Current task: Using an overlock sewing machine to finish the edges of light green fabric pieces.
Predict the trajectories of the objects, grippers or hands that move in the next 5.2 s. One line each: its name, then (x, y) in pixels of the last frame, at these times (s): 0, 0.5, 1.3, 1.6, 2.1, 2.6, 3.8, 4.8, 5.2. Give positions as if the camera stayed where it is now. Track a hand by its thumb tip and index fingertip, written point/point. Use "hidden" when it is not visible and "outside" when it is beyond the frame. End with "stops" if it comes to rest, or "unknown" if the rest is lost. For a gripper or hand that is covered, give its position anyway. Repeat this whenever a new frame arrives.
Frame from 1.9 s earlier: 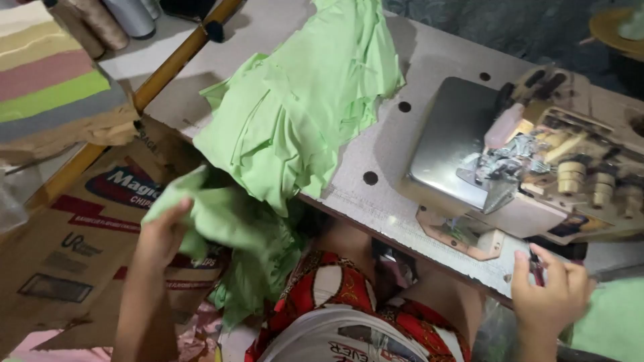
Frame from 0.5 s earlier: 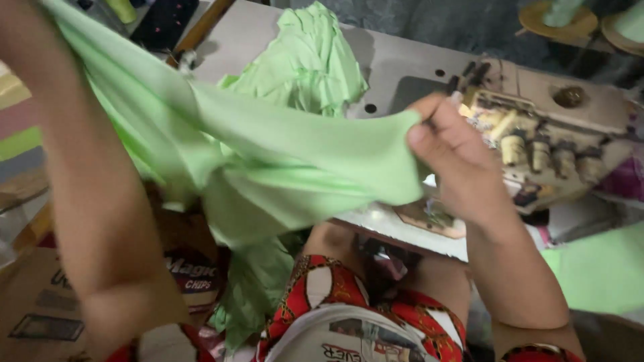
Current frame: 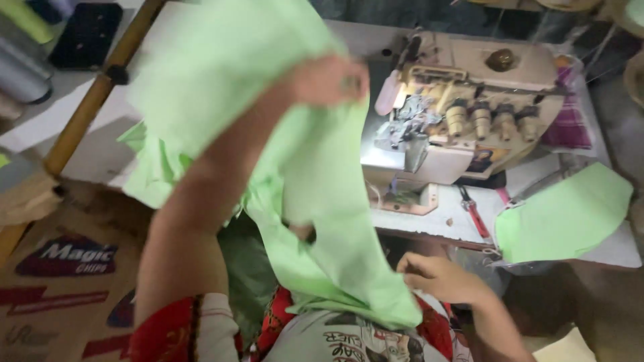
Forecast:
light green shirt body: (297, 171) (333, 205) (337, 195) (341, 173) (341, 173) (341, 173) (341, 173) (316, 237) (312, 239)
light green sleeve piece: (563, 216) (563, 216) (563, 216) (563, 216) (565, 215) (564, 213) outside (355, 195) (350, 204)
left hand: (364, 92)/(361, 87) (373, 132)/(370, 124) (375, 148)/(386, 131) (393, 191)/(398, 182) (500, 243)/(506, 240) (497, 250)/(513, 240) (506, 251)/(513, 237) (393, 150)/(383, 148) (381, 152)/(371, 151)
right hand: (407, 275)/(393, 263) (377, 224)/(374, 225) (392, 228)/(387, 229) (501, 242)/(500, 236) (524, 248)/(526, 245) (529, 249)/(526, 246) outside (373, 219)/(379, 219) (376, 223)/(378, 227)

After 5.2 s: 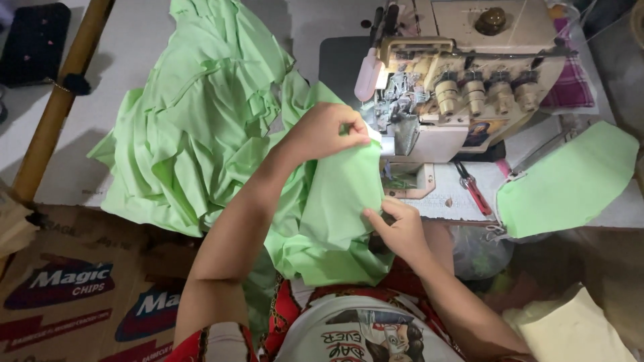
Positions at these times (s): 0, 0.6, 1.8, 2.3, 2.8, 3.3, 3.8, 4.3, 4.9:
light green shirt body: (307, 236) (311, 236) (302, 230) (295, 195) (282, 188) (285, 164) (287, 172) (289, 165) (302, 178)
light green sleeve piece: (344, 191) (346, 189) (354, 187) (348, 173) (335, 171) (354, 158) (358, 161) (356, 139) (357, 135)
left hand: (367, 139)/(357, 138) (369, 138)/(363, 133) (359, 139)/(367, 124) (276, 215)/(264, 197) (249, 147)/(239, 100) (334, 200)/(346, 192) (363, 230)/(364, 232) (372, 185)/(381, 176) (280, 173)/(263, 149)
right hand: (372, 211)/(374, 215) (367, 210)/(380, 223) (375, 203)/(387, 218) (375, 195)/(380, 193) (360, 218)/(370, 228) (366, 222)/(360, 225) (370, 229)/(363, 231) (382, 185)/(371, 188) (384, 177)/(376, 190)

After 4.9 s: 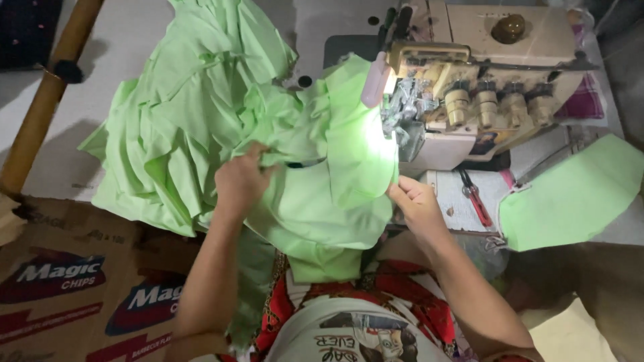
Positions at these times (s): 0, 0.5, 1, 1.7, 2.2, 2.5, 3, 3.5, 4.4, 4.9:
light green shirt body: (302, 181) (287, 148) (283, 137) (287, 161) (296, 151) (299, 144) (300, 143) (303, 135) (313, 160) (326, 190)
red thread snips: (475, 199) (475, 199) (475, 199) (475, 199) (475, 199) (475, 199) (475, 199) (475, 199) (479, 200) (381, 136)
light green sleeve piece: (360, 141) (346, 133) (345, 138) (358, 173) (367, 152) (361, 141) (364, 140) (359, 132) hidden hidden
left hand: (279, 175)/(262, 150) (283, 144)/(279, 116) (317, 175)/(322, 176) (368, 256)/(361, 257) (378, 208)/(363, 215) (377, 190)/(363, 197) (381, 195)/(378, 192) (355, 174)/(373, 170) (363, 146)/(352, 160) (349, 149)/(342, 145)
right hand: (386, 185)/(377, 198) (372, 198)/(371, 184) (339, 221)/(346, 200) (371, 248)/(370, 247) (381, 210)/(383, 211) (381, 199)/(380, 193) (392, 183)/(382, 183) (387, 168)/(408, 169) (492, 207)/(495, 221) (383, 149)/(394, 133)

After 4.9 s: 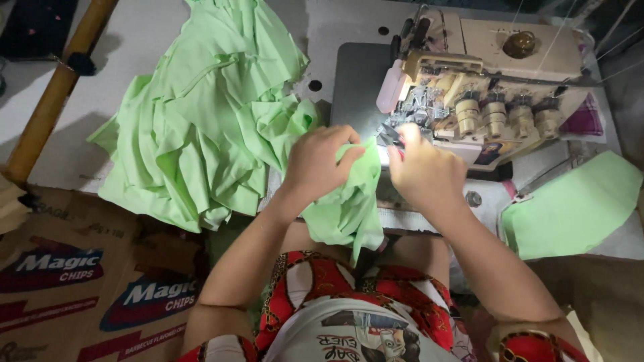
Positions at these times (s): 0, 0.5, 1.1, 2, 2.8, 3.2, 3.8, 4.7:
light green shirt body: (337, 191) (327, 200) (442, 286) (442, 296) (316, 183) (331, 181) (327, 156) (327, 156)
red thread snips: (392, 141) (454, 195) (462, 195) (474, 195) stops
light green sleeve piece: (574, 208) (574, 208) (574, 208) (574, 208) (574, 208) (574, 208) (589, 189) (637, 198)
left hand: (361, 152)/(354, 147) (377, 193)/(378, 186) (468, 197)/(511, 210) (234, 258)/(211, 247) (347, 132)/(374, 129) (371, 140)/(377, 103) (443, 229)/(449, 234) (506, 242)/(521, 236)
right hand: (393, 153)/(405, 138) (443, 199)/(450, 185) (482, 219)/(477, 173) (528, 178)/(528, 175) (364, 213)/(367, 208) (399, 194)/(410, 177) (529, 250)/(530, 247) outside

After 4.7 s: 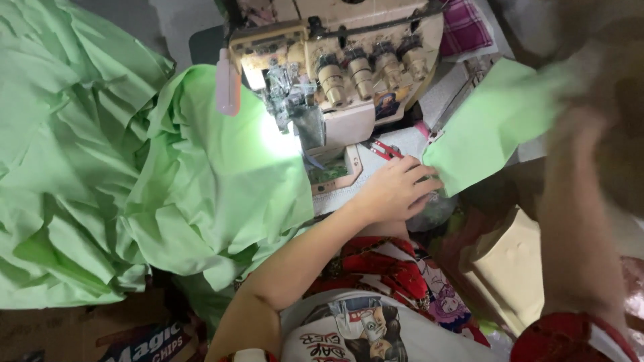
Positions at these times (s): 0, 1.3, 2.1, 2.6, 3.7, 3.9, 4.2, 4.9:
light green shirt body: (221, 181) (213, 221) (222, 214) (192, 192) (209, 179) (200, 180) (201, 197) (197, 178)
light green sleeve piece: (538, 101) (258, 211) (259, 215) (265, 232) (250, 176) (242, 183) (227, 165) (236, 155)
left hand: (430, 195)/(441, 184) (264, 145)/(257, 149) (263, 139)/(259, 136) (302, 170)/(289, 133) (206, 233)/(178, 219) (169, 242)/(167, 229) (92, 146)/(42, 93) (258, 191)/(263, 180)
right hand: (598, 97)/(587, 84) (300, 224)/(317, 227) (298, 217)/(312, 224) (319, 219)/(325, 228) (303, 186)/(310, 191) (311, 207)/(318, 177) (292, 224)/(299, 236) (297, 230)/(289, 235)

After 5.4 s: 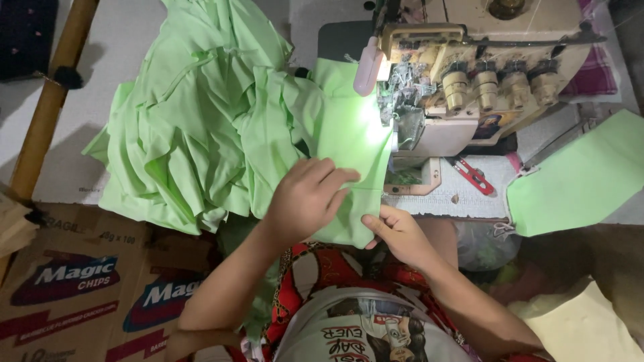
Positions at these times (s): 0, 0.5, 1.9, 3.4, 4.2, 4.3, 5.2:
light green shirt body: (287, 141) (292, 157) (300, 173) (307, 160) (290, 140) (291, 141) (314, 170)
light green sleeve piece: (350, 136) (358, 161) (348, 114) (367, 153) (353, 131) (352, 117) hidden
left hand: (343, 184)/(354, 177) (360, 233)/(366, 228) (267, 142)/(237, 109) (382, 238)/(377, 226) (351, 165)/(368, 162) (345, 145)/(366, 147) (357, 154)/(334, 179)
right hand: (362, 217)/(354, 222) (366, 224)/(358, 230) (366, 214)/(362, 216) (383, 227)/(379, 223) (384, 171)/(409, 177) (385, 155)/(412, 169) (476, 183)/(484, 183)

